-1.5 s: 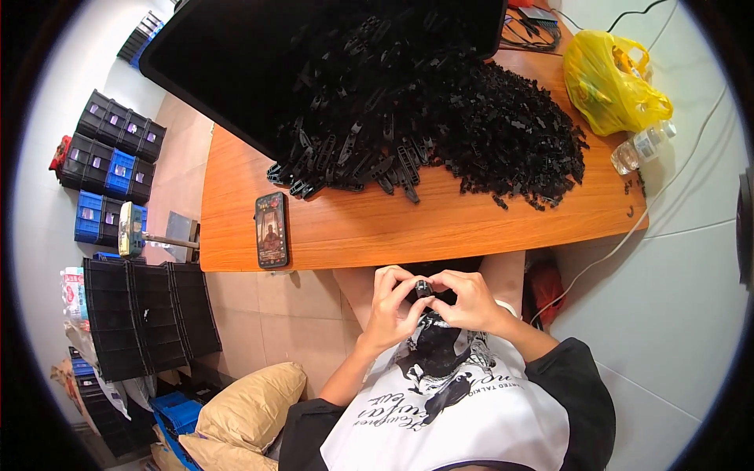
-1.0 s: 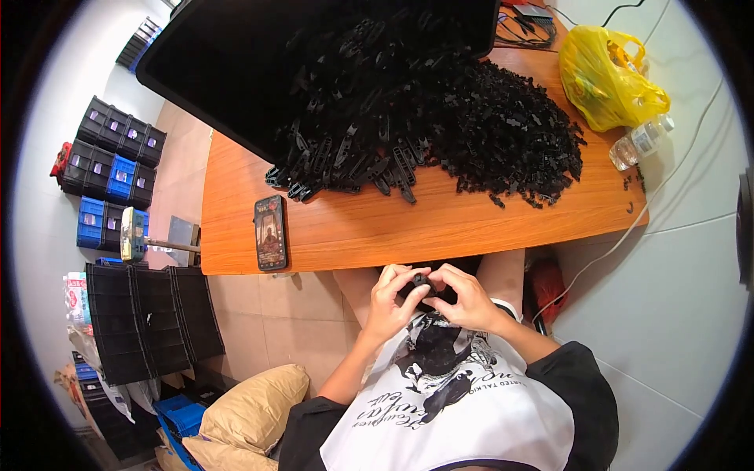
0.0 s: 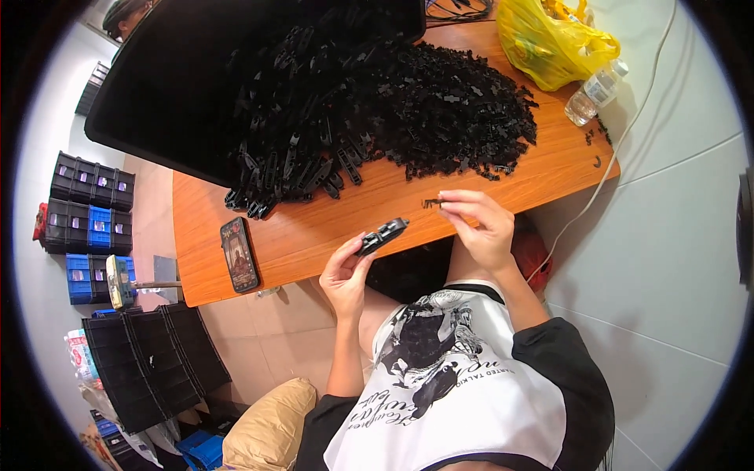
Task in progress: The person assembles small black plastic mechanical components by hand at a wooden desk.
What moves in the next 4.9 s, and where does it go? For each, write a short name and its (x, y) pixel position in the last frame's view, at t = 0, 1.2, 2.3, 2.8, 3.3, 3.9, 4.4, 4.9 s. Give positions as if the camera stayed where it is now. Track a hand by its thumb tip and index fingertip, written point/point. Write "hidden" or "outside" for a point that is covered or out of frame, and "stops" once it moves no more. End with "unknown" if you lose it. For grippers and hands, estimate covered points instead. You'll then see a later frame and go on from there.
black oblong plastic housing: (382, 237) (383, 245) (343, 240) (358, 252) (360, 249) (364, 270) (405, 308) hidden
small black plastic clip: (432, 203) (396, 221) (362, 239) hidden hidden hidden hidden hidden
left hand: (370, 256)/(359, 242) (392, 264)/(374, 248) (364, 254)/(337, 221) (373, 260)/(360, 228) (377, 259)/(373, 232) (378, 278)/(378, 251) (364, 196)/(355, 179) (368, 189)/(362, 181)
right hand: (448, 212)/(449, 205) (412, 233)/(408, 222) (383, 253)/(375, 242) (379, 267)/(380, 242) (379, 269)/(377, 249) (385, 289)/(379, 265) (426, 309)/(417, 299) (436, 258)/(433, 240)

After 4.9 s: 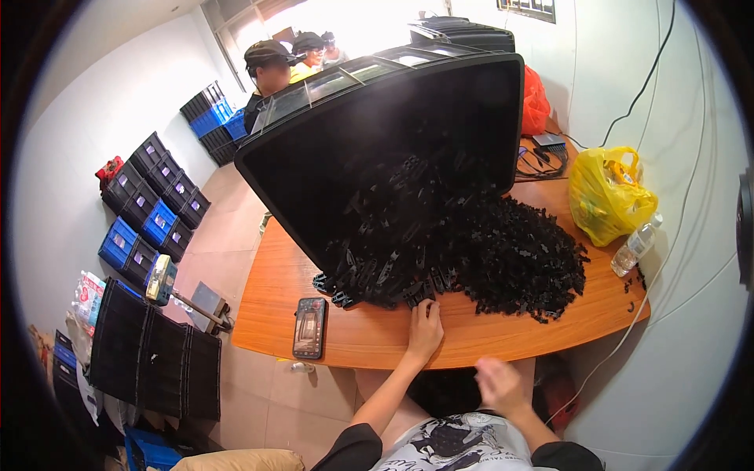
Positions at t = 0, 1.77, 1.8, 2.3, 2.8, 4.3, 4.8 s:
black oblong plastic housing: (429, 307) (448, 310) (447, 310) (443, 307) (444, 305) (444, 298) (446, 295)
small black plastic clip: hidden hidden hidden hidden hidden (475, 287) (458, 294)
left hand: (439, 312)/(437, 304) (450, 314)/(444, 304) (450, 313)/(443, 304) (445, 311)/(439, 305) (445, 310)/(439, 305) (434, 301)/(443, 283) (441, 303)/(434, 280)
right hand: (481, 378)/(483, 363) (513, 321)/(513, 308) (512, 321)/(512, 307) (514, 322)/(511, 307) (515, 321)/(511, 306) (473, 304)/(475, 278) (465, 308)/(465, 285)

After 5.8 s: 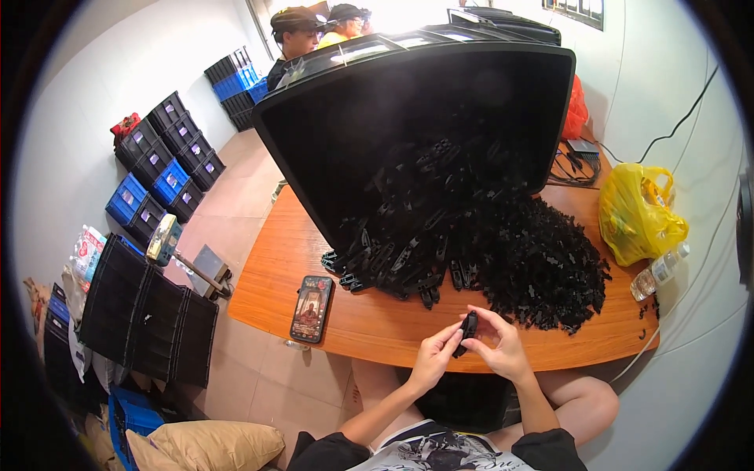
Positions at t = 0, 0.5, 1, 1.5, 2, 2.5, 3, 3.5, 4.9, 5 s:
black oblong plastic housing: (467, 332) (476, 371) (469, 406) hidden hidden hidden hidden hidden hidden hidden
black oblong plastic housing: hidden hidden (427, 283) (427, 283) (433, 300) (461, 326) (460, 326) (460, 329) (454, 366) (458, 380)
small black plastic clip: hidden hidden hidden hidden hidden (512, 308) (466, 327) (465, 330) hidden hidden
left hand: (459, 334)/(466, 320) (469, 372)/(478, 358) (468, 420)/(471, 398) (441, 390)/(446, 370) (428, 308)/(424, 297) (449, 327)/(458, 323) (453, 331)/(456, 325) (454, 337)/(454, 328) (449, 373)/(452, 369) (450, 391)/(451, 383)
right hand: (464, 342)/(472, 306) (478, 373)/(482, 353) (472, 410)/(476, 390) (510, 373)/(514, 354) (529, 316)/(532, 305) (513, 311)/(516, 308) (468, 337)/(472, 330) (464, 341)/(472, 334) (460, 367)/(461, 346) (474, 367)/(474, 345)

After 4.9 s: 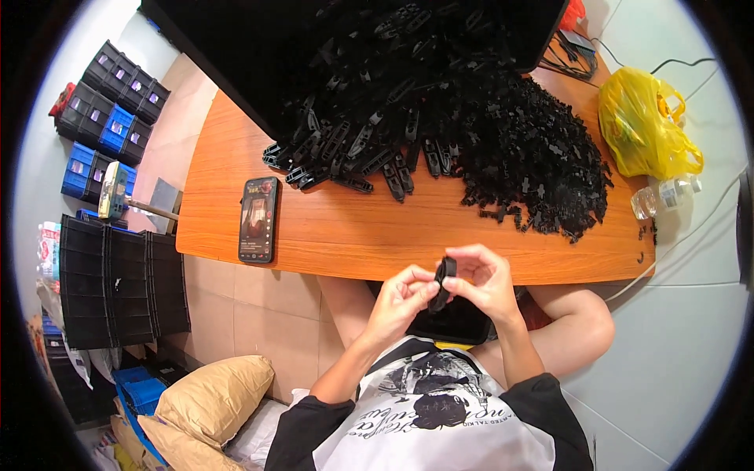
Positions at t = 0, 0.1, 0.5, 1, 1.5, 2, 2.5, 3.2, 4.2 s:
black oblong plastic housing: (442, 284) (447, 300) hidden hidden hidden hidden hidden hidden hidden
black oblong plastic housing: hidden hidden hidden (387, 172) (431, 228) (439, 234) (439, 248) (457, 263) hidden
small black plastic clip: hidden hidden hidden hidden (511, 209) (453, 234) hidden hidden hidden
left hand: (434, 288)/(436, 282) (436, 310)/(436, 299) (402, 217)/(398, 201) (381, 187)/(377, 173) (423, 236)/(433, 218) (437, 249)/(436, 218) (427, 258)/(433, 233) (444, 275)/(451, 251) (401, 211)/(399, 188)
right hand: (448, 281)/(447, 253) (464, 280)/(463, 251) (540, 242)/(545, 220) (509, 230)/(515, 219) (509, 224)/(512, 210) (456, 251)/(460, 232) (446, 262)/(462, 216) (460, 265)/(466, 232) (478, 281)/(487, 262)

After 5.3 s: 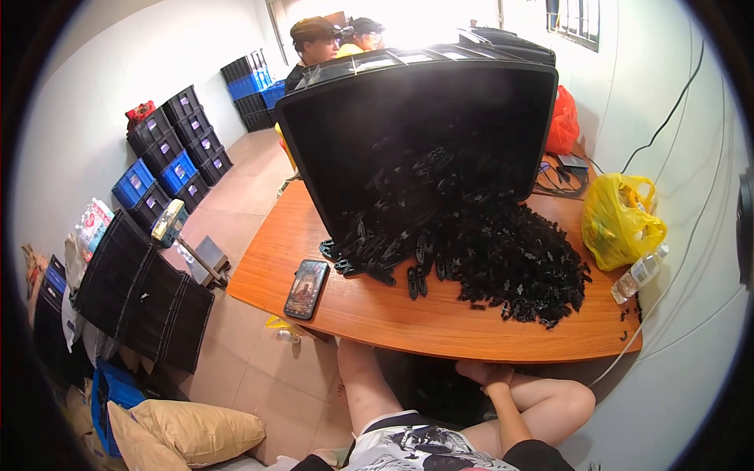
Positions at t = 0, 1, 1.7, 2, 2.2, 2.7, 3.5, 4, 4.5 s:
black oblong plastic housing: (412, 283) (412, 283) (412, 283) (412, 283) (412, 283) (412, 283) (410, 279) (400, 304) (424, 345)
small black plastic clip: (478, 306) (478, 306) (478, 306) (478, 306) (478, 306) (478, 306) (478, 306) (470, 317) (454, 336)
left hand: (342, 438)/(339, 437) (349, 450)/(345, 446) (427, 392)/(428, 387) (433, 403)/(424, 402) (431, 402)/(421, 402) (425, 405)/(416, 407) (413, 293)/(406, 278) (401, 313)/(397, 297) (419, 353)/(417, 336)
right hand: (479, 385)/(496, 359) (459, 416)/(462, 401) (460, 416)/(460, 400) (457, 419)/(456, 403) (455, 417)/(454, 402) (448, 417)/(448, 405) (475, 327)/(477, 317) (478, 324)/(477, 312) (461, 345)/(464, 338)

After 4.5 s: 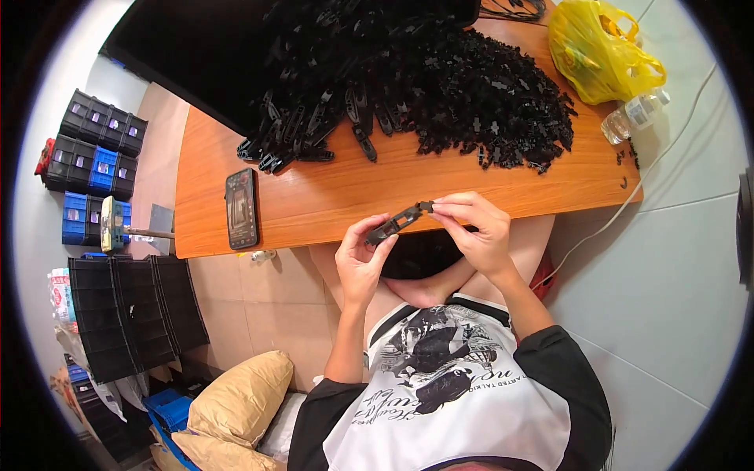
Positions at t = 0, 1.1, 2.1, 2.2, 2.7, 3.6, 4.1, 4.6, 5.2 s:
black oblong plastic housing: (392, 225) (390, 227) (407, 246) (409, 254) (404, 266) hidden hidden hidden hidden
small black plastic clip: (425, 207) (401, 228) hidden hidden hidden hidden hidden hidden hidden
black oblong plastic housing: (365, 144) (365, 144) (365, 144) (365, 144) (365, 144) (359, 143) (372, 181) (404, 187) (398, 192)
small black plastic clip: hidden hidden hidden hidden hidden hidden (479, 153) (413, 186) (408, 194)
left hand: (390, 237)/(380, 217) (391, 240)/(372, 209) (409, 256)/(398, 228) (418, 266)/(408, 238) (409, 274)/(405, 254) (373, 147)/(355, 141) (374, 187)/(370, 176) (390, 186)/(394, 167) (394, 198)/(385, 174)
right hand: (439, 215)/(440, 207) (411, 240)/(409, 228) (417, 262)/(418, 235) (416, 272)/(413, 250) (411, 285)/(411, 264) (484, 165)/(484, 154) (484, 163)/(483, 152) (423, 197)/(421, 184) (419, 207)/(417, 193)

